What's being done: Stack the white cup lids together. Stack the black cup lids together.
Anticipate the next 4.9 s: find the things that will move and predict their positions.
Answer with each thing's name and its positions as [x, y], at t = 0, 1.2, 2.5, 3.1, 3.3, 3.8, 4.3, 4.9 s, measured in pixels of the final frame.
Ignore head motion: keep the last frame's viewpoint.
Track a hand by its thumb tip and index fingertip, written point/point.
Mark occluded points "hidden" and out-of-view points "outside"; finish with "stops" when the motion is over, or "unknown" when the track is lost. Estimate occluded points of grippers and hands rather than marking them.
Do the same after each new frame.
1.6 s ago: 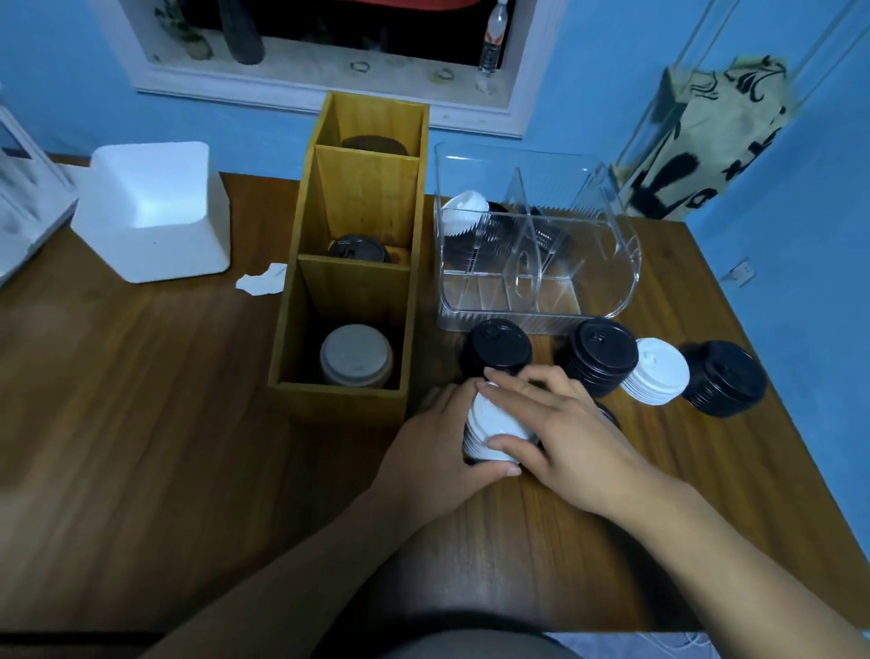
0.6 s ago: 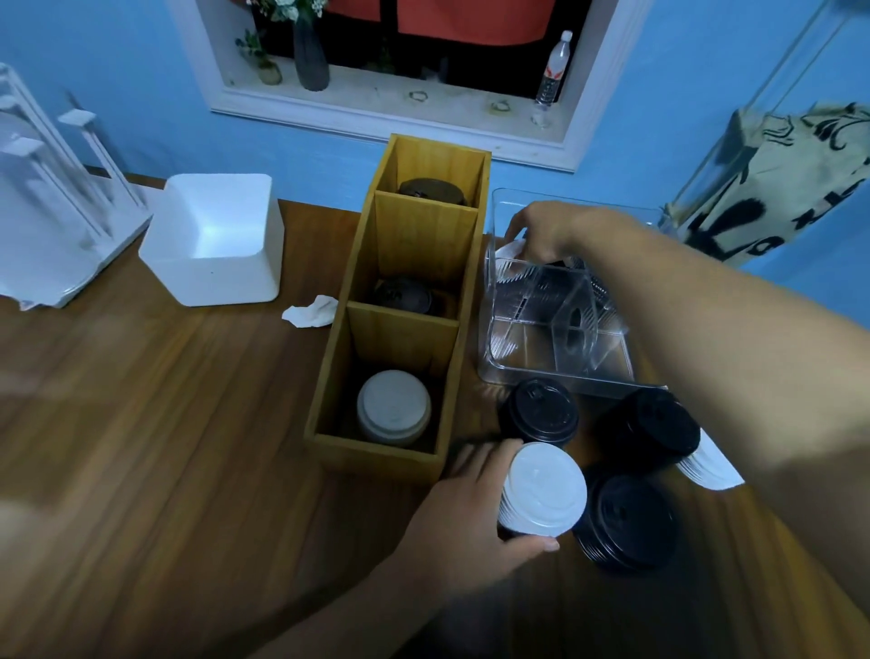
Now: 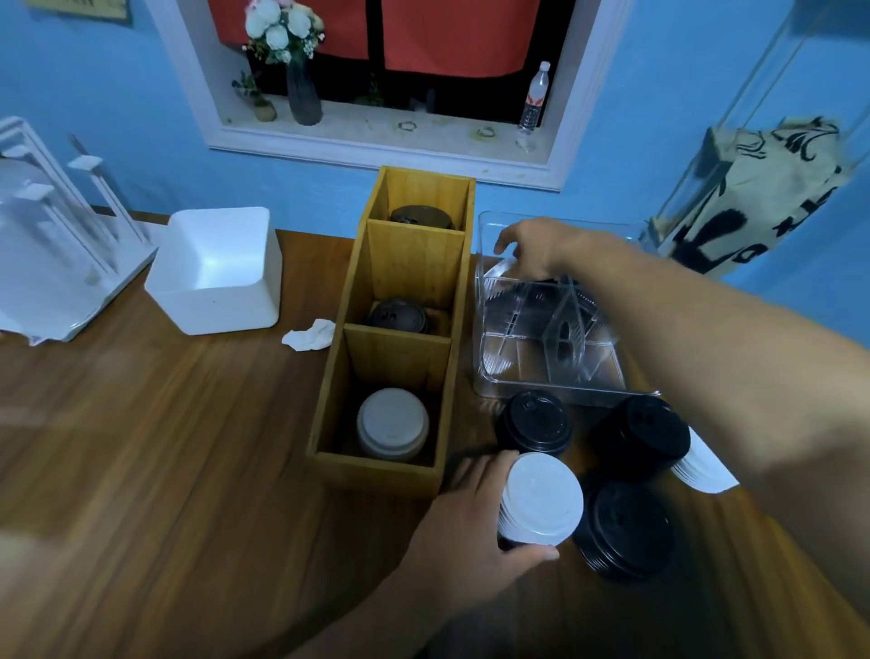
small bunch of white cup lids: [500, 268] [707, 575] [708, 603] [700, 598] [697, 597] [631, 527] [541, 498] [540, 492]
white cup lid: hidden [699, 559] [530, 487] [541, 490] [541, 490] [541, 490] hidden hidden
right hand: [496, 285]/[500, 251] [667, 608]/[728, 572] [501, 494]/[526, 442] [618, 499]/[603, 456] [695, 605]/[694, 534] [609, 556]/[625, 482] [522, 536]/[527, 457] [549, 418]/[545, 396]

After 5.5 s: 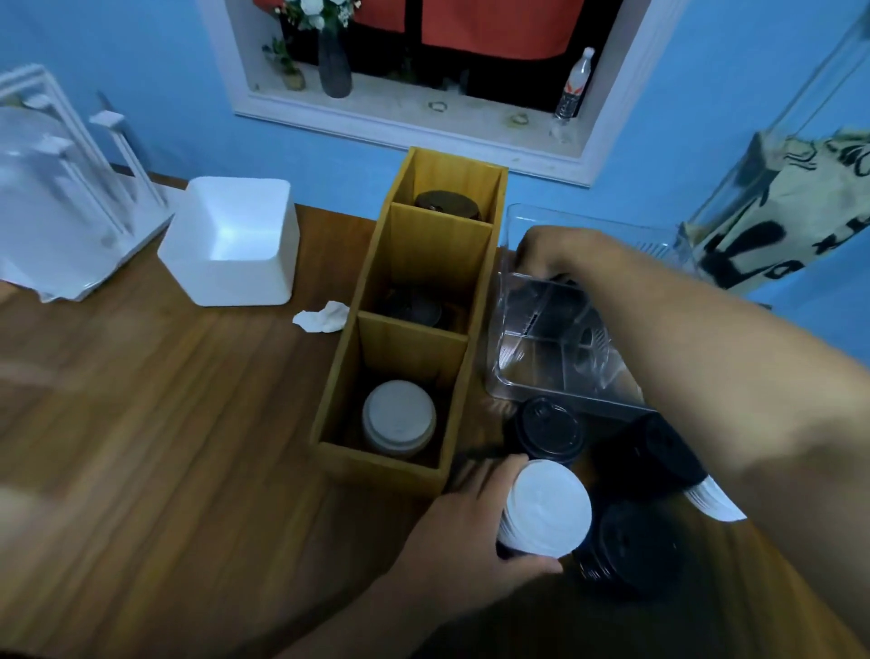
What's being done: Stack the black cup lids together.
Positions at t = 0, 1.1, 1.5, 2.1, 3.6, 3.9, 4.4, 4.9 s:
small bunch of black cup lids: [537, 288] [736, 568] [745, 647] [711, 601] hidden hidden hidden hidden
small bunch of black cup lids: hidden [603, 304] [603, 304] [603, 304] [603, 304] [603, 301] [666, 250] [720, 570]
left hand: [562, 565]/[532, 453] [553, 560]/[522, 451] [549, 558]/[524, 456] [554, 563]/[533, 466] [559, 556]/[508, 442] [557, 549]/[507, 444] [554, 547]/[512, 447] [557, 549]/[559, 474]
right hand: [514, 285]/[533, 277] [748, 571]/[759, 535] [738, 637]/[775, 617] [653, 582]/[695, 514] [613, 282]/[614, 259] [581, 313]/[590, 295] [650, 277]/[661, 229] [697, 604]/[717, 508]

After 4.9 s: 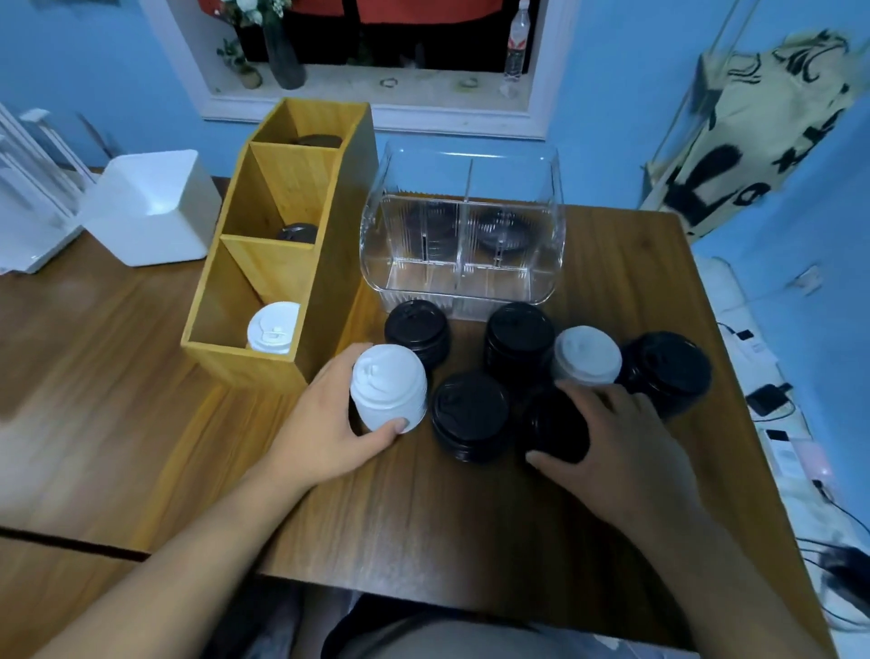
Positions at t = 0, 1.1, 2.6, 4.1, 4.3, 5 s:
small bunch of black cup lids: [555, 425] [486, 403] [576, 453] [487, 412] hidden hidden
bunch of black cup lids: [502, 232] [502, 232] [502, 232] [502, 232] [502, 232] [507, 209]
left hand: [405, 419]/[389, 347] [385, 435]/[374, 394] [505, 456]/[468, 376] [494, 455]/[464, 371] [505, 453]/[459, 364] [506, 452]/[458, 365]
right hand: [525, 451]/[557, 375] [452, 410]/[498, 345] [573, 489]/[574, 412] [467, 445]/[473, 376] [501, 299]/[501, 291] unknown

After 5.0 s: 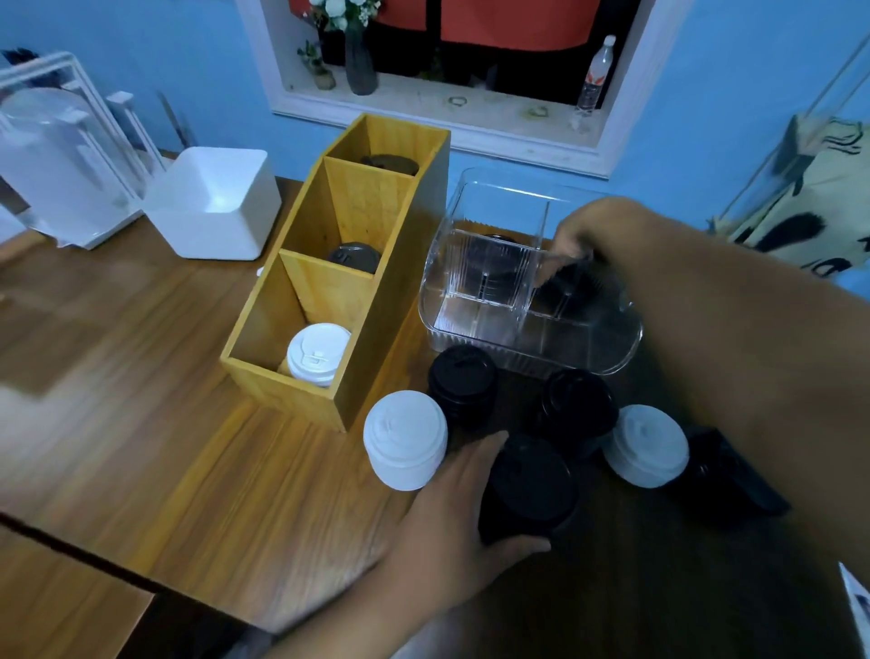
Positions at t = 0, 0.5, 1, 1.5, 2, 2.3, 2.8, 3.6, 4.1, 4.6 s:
bunch of black cup lids: [582, 264] [589, 246] [640, 243] [630, 542] [632, 570] [628, 576] [628, 630] hidden hidden [623, 594]
left hand: [550, 546]/[505, 429] [551, 548]/[507, 429] [549, 544]/[508, 431] [545, 539]/[506, 431] [545, 541]/[512, 437] [548, 541]/[517, 439] [550, 542]/[521, 447] [537, 539]/[505, 426] [546, 541]/[518, 440] [550, 543]/[517, 438]

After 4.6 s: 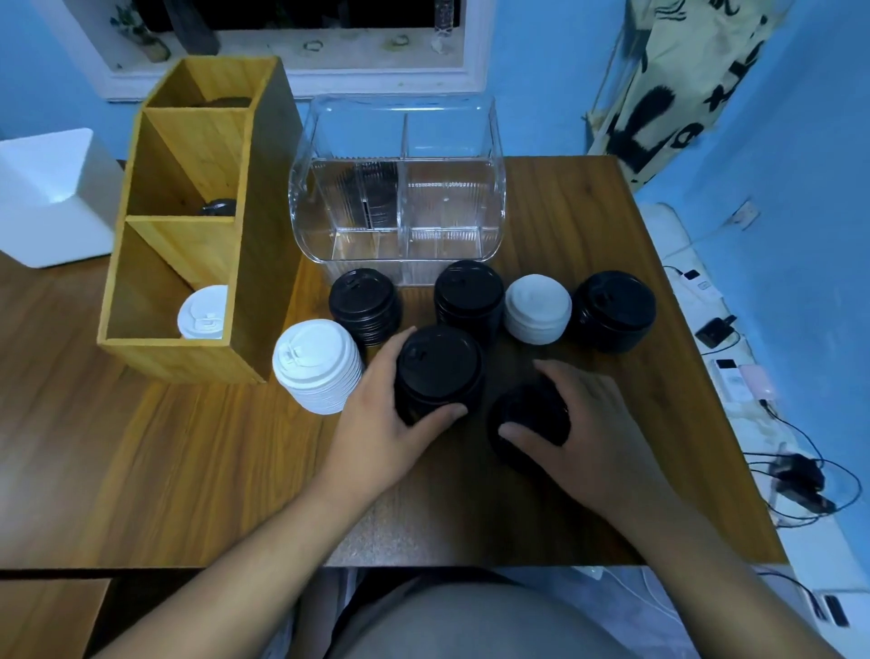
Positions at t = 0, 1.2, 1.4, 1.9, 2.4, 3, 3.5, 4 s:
bunch of black cup lids: [527, 421] hidden hidden [531, 433] [552, 435] [545, 401] [435, 371] [435, 374]
left hand: [463, 404]/[417, 330] [457, 406]/[413, 328] [460, 404]/[421, 333] [466, 412]/[416, 333] [469, 419]/[417, 328] [475, 412]/[435, 337] [469, 413]/[426, 335] [466, 415]/[424, 330]
right hand: [503, 427]/[533, 354] [408, 397]/[412, 321] [421, 398]/[421, 322] [516, 466]/[527, 389] [548, 472]/[533, 381] [536, 432]/[540, 358] [410, 394]/[431, 312] [413, 401]/[435, 324]

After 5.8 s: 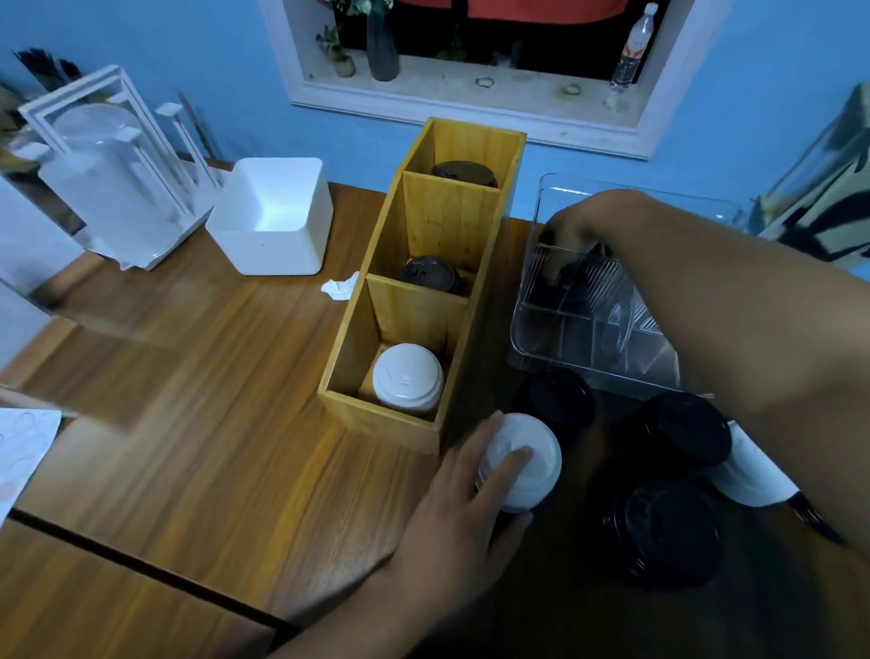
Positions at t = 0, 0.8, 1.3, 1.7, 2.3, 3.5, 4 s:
small bunch of black cup lids: [567, 276] [696, 310] [604, 622] [588, 653] [686, 541] [672, 527] [672, 527]
left hand: [528, 516]/[524, 451] [536, 515]/[526, 455] [520, 516]/[514, 466] [521, 519]/[515, 468] [525, 521]/[520, 468] [525, 514]/[514, 458] unknown
right hand: [546, 279]/[554, 260] [683, 294]/[664, 243] [604, 608]/[596, 563] [607, 648]/[650, 619] [654, 584]/[698, 500] [603, 280]/[588, 269] unknown

